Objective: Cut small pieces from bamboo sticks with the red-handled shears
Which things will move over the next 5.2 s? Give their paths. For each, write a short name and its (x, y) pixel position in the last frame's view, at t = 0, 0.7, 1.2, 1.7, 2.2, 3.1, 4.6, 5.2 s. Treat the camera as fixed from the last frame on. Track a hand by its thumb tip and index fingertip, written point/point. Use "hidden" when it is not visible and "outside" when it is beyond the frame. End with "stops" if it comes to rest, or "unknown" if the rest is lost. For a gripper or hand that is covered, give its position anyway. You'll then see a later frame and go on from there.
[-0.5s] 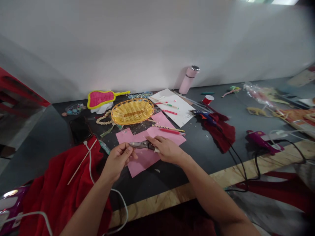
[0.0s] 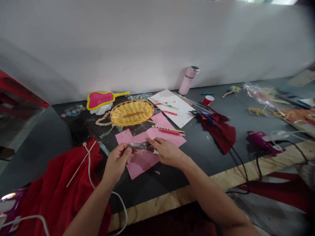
red-handled shears: (146, 146) (142, 147) (145, 146) (145, 148) (143, 148) (144, 147) (162, 136) hidden
right hand: (159, 152)/(147, 139) (152, 151)/(144, 140) (155, 149)/(146, 137) (157, 152)/(145, 138) (155, 151)/(144, 139) (154, 150)/(145, 139) (165, 143)/(166, 133) (150, 130)/(150, 131)

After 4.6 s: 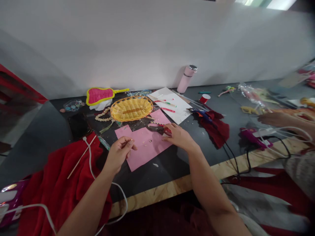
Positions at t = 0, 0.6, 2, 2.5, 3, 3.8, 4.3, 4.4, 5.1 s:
short bamboo stick: (128, 142) (129, 144) (127, 157) (129, 159) (128, 159) (129, 159) (125, 165) (126, 161) (133, 145)
left hand: (134, 141)/(134, 144) (135, 142)/(135, 143) (140, 147)/(140, 144) (141, 146)/(138, 149) (142, 148)/(139, 151) (144, 151)/(141, 154) (136, 140)/(138, 139) (136, 140)/(138, 139) (139, 144)/(139, 142)
right hand: (163, 138)/(164, 129) (149, 125)/(149, 126) (146, 137)/(143, 137) (141, 146)/(138, 146) (144, 146)/(141, 146) (145, 150)/(142, 150) (149, 138)/(147, 138) (149, 138)/(146, 138) (152, 133)/(148, 134)

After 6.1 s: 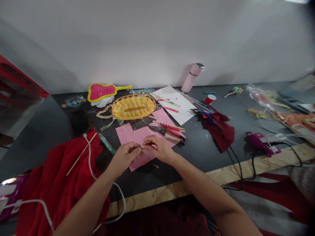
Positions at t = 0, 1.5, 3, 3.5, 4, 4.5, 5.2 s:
red-handled shears: (165, 131) (165, 131) (165, 131) (167, 131) (186, 111) (147, 135) (145, 138)
short bamboo stick: (138, 149) (139, 149) (133, 143) (132, 142) (133, 141) (125, 136) (129, 143)
left hand: (142, 148)/(143, 151) (142, 149)/(144, 149) (137, 143)/(137, 143) (135, 141)/(135, 141) (135, 141)/(136, 142) (127, 137)/(129, 137) (134, 142)/(137, 143)
right hand: (144, 147)/(143, 144) (143, 147)/(143, 147) (161, 131)/(160, 131) (166, 137)/(170, 136) (174, 125)/(176, 119) (159, 144)/(151, 138) (155, 147)/(148, 140)

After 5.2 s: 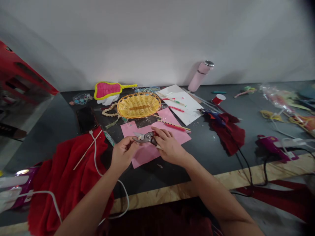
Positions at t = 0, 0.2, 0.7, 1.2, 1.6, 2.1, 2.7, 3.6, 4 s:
right hand: (159, 146)/(152, 139) (159, 147)/(151, 140) (157, 146)/(149, 132) (158, 142)/(151, 130) (160, 143)/(150, 129) (159, 144)/(150, 132) (160, 145)/(150, 131) stops

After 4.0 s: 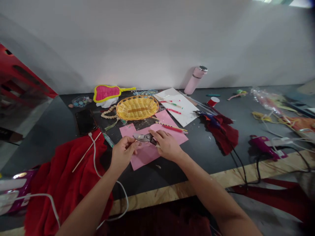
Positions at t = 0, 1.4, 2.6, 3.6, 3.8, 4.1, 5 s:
left hand: (138, 142)/(136, 144) (140, 144)/(138, 148) (138, 143)/(139, 148) (138, 143)/(138, 147) (138, 143)/(137, 147) (139, 147)/(135, 151) (137, 142)/(136, 145)

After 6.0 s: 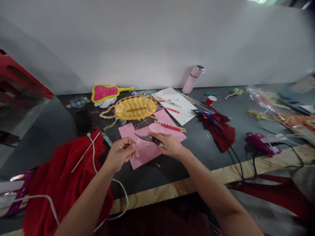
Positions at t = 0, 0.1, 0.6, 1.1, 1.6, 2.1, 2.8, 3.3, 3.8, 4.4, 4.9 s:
red-handled shears: (152, 139) (151, 140) (169, 121) (169, 123) (168, 127) stops
short bamboo stick: (135, 144) (135, 145) (138, 142) (134, 140) (135, 140) (135, 139) (140, 143) (139, 147) (141, 148) stops
left hand: (137, 143)/(134, 149) (138, 144)/(135, 149) (139, 142)/(137, 148) (138, 140)/(138, 132) (139, 141)/(139, 136) (140, 141)/(140, 138) (143, 144)/(144, 140) (145, 146)/(145, 147) stops
right hand: (160, 144)/(149, 134) (160, 144)/(149, 133) (166, 128)/(171, 117) (169, 124)/(169, 119) (152, 107)/(149, 108) (149, 105)/(147, 107) (148, 141)/(148, 140) (145, 146)/(145, 145) stops

